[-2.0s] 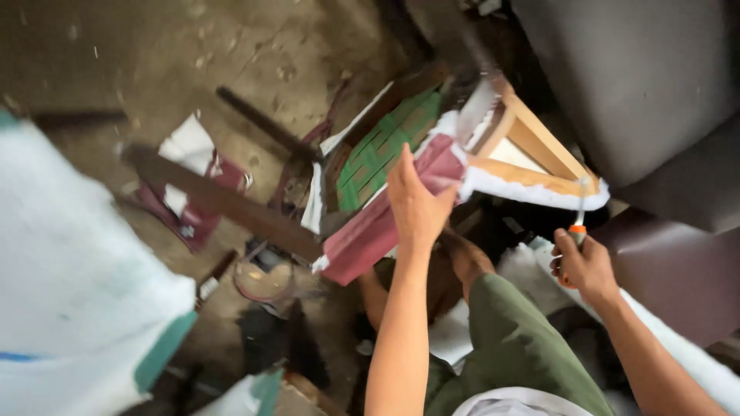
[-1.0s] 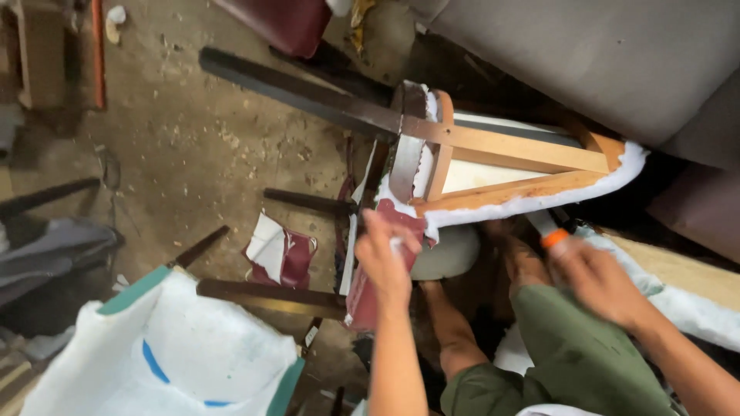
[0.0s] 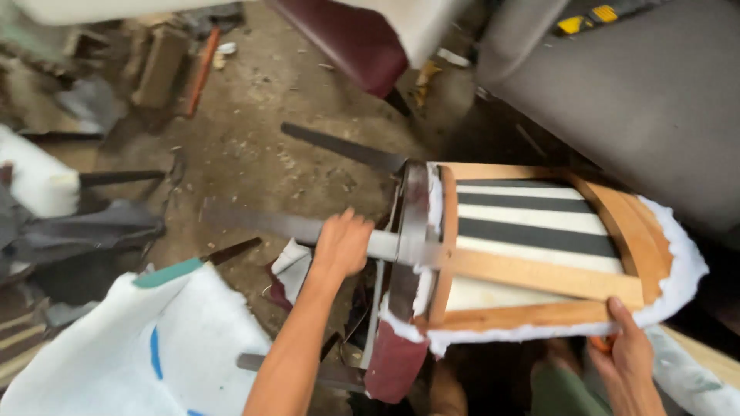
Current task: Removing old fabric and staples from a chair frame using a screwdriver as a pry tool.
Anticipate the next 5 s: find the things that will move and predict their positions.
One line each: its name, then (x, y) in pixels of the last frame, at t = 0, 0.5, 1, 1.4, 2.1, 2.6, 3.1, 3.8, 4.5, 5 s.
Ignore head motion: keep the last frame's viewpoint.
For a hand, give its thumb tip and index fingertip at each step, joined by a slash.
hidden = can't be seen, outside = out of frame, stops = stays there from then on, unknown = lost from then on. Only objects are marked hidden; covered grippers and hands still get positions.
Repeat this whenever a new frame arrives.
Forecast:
wooden chair with maroon seat: (462, 266) (418, 300) (286, 333) (317, 273) (338, 217) (337, 197) (366, 227) (401, 212) (411, 329) outside
orange-handled screwdriver: (601, 342) (515, 297) (362, 217) (385, 142) (436, 85) (525, 297) (556, 335) (615, 229) (495, 225) (459, 355)
left hand: (358, 242)/(365, 239) (300, 344)/(301, 314) (234, 291)/(234, 261) (307, 347)/(284, 343) (326, 301)/(296, 295) (340, 268)/(327, 281) (388, 293)/(368, 305) (445, 305)/(415, 304) (439, 415)/(412, 402) outside
right hand: (610, 301)/(619, 298) (543, 313)/(557, 298) (319, 276)/(347, 245) (356, 171)/(372, 161) (408, 112)/(424, 116) (494, 307)/(510, 321) (530, 349)/(534, 359) (578, 240)/(595, 263) (472, 237)/(475, 229) (420, 373)/(443, 341)

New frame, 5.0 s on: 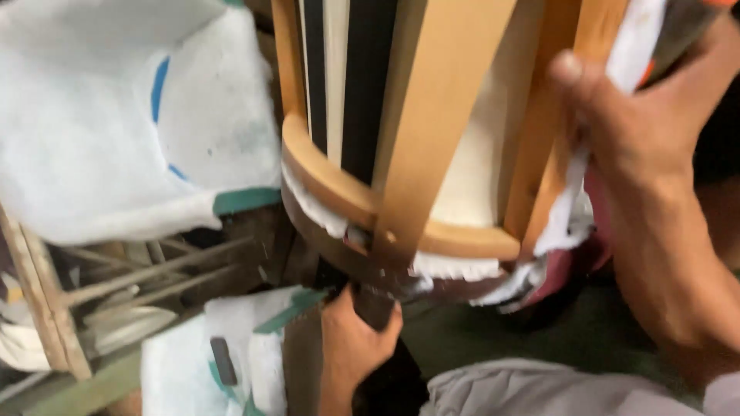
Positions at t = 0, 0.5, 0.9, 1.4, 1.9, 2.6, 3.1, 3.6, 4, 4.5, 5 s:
wooden chair with maroon seat: (434, 191) (426, 77) outside outside outside (282, 59) (294, 66) (381, 25) (383, 86) (396, 71) (408, 19)
orange-handled screwdriver: (691, 21) outside outside outside outside (571, 85) (528, 64) outside (642, 53) (662, 11) outside
left hand: (394, 302)/(372, 293) (392, 227)/(372, 225) (405, 196)/(380, 190) (338, 169)/(324, 183) (300, 132)/(293, 145) (266, 128)/(278, 145) (271, 135)/(282, 156) (357, 186)/(357, 209) (382, 224)/(383, 243) (392, 220)/(390, 241) (413, 193)/(409, 220)
right hand: (563, 57)/(658, 3) outside outside outside outside (510, 123)/(567, 118) (494, 100)/(539, 90) (571, 18)/outside (612, 85)/(668, 61) (618, 56)/(680, 29) outside

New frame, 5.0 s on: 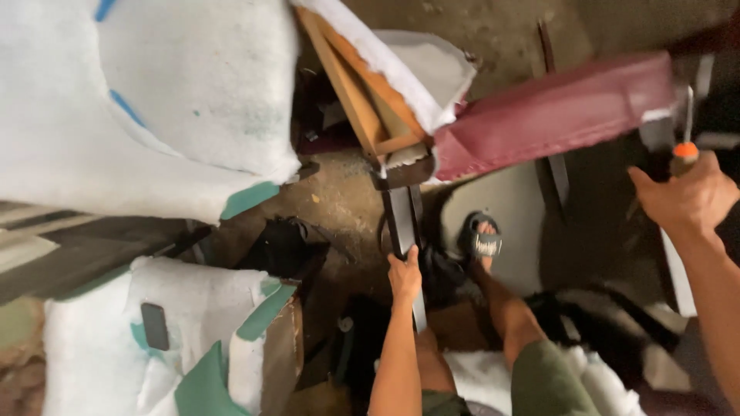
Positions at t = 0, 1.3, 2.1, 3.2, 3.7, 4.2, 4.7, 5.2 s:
wooden chair with maroon seat: (486, 127) (457, 159) (457, 159) (457, 159) (457, 159) (457, 159) (487, 96) (470, 117)
orange-handled screwdriver: (686, 151) outside outside (438, 409) outside (531, 322) (541, 182) (538, 177)
left hand: (412, 249)/(391, 258) (245, 307)/(251, 312) (231, 387)/(229, 400) (153, 264)/(173, 265) (209, 269)/(221, 280) (209, 256)/(221, 250) (381, 35)/(388, 47) (431, 96)/(420, 116)
right hand: (634, 173)/(682, 176) outside outside (413, 396)/outside outside (495, 307)/(497, 339) (519, 137)/(517, 194) (514, 151)/(514, 171)

